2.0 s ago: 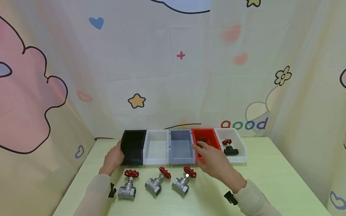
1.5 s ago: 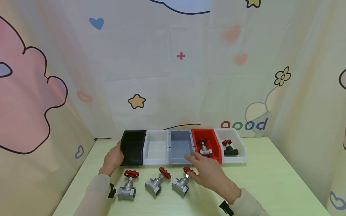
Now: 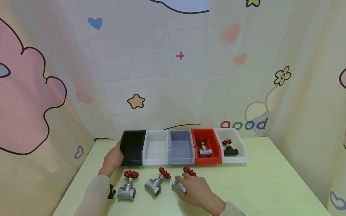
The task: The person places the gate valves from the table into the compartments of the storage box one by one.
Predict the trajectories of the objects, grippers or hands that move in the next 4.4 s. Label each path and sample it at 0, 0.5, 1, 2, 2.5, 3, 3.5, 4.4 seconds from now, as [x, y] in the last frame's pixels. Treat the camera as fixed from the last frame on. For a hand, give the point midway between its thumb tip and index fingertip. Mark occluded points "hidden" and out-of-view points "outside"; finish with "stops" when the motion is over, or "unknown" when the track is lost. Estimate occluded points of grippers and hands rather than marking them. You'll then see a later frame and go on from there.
silver gate valve with red handwheel: [182, 183] [182, 183] [182, 182] [183, 182] [183, 181] [184, 178] [185, 175] [185, 165]
right hand: [179, 182] [179, 183] [178, 181] [178, 181] [178, 181] [180, 178] [182, 176] [184, 167]

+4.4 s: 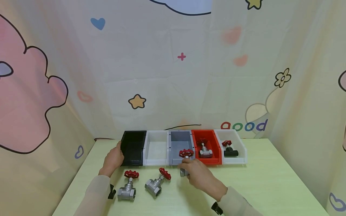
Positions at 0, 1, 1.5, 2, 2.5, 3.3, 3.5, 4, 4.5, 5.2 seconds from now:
silver gate valve with red handwheel: [186, 165] [184, 150] [183, 147] [181, 145] [181, 147] [181, 149] stops
right hand: [184, 168] [181, 152] [181, 148] [179, 146] [178, 147] stops

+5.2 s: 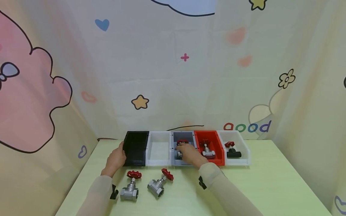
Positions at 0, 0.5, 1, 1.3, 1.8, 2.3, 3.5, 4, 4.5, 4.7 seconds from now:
right hand: [180, 149] [181, 146] [188, 143] [196, 139] [210, 137] [224, 138] [243, 141] [243, 145] stops

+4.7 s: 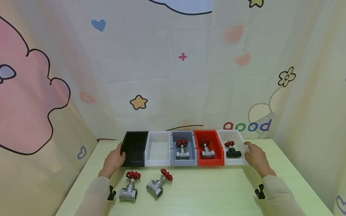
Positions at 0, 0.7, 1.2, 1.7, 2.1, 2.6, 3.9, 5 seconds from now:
left hand: [128, 144] [128, 141] [131, 142] [134, 148] [136, 155] [141, 164] [140, 188] [139, 191]

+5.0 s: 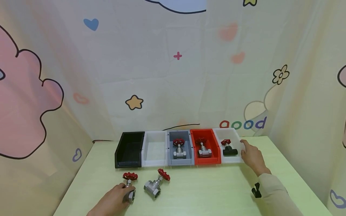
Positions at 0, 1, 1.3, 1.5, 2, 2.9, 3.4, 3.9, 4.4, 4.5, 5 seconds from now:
silver gate valve with red handwheel: [128, 189] [127, 185] [124, 180] [123, 178] [121, 172] [124, 155] [125, 148] [127, 147] [129, 147] [130, 147] [131, 146]
left hand: [137, 192] [136, 187] [133, 182] [132, 179] [131, 173] [133, 157] [134, 151] [137, 149] [138, 149] [138, 149] [141, 147]

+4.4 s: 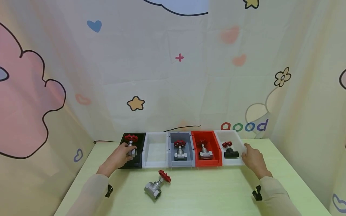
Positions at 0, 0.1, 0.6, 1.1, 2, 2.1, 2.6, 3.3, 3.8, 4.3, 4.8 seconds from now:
left hand: [139, 150] [139, 150] [141, 148] [141, 151] [141, 152] [141, 152] [140, 152] [142, 144] [143, 142] [148, 148] [152, 158]

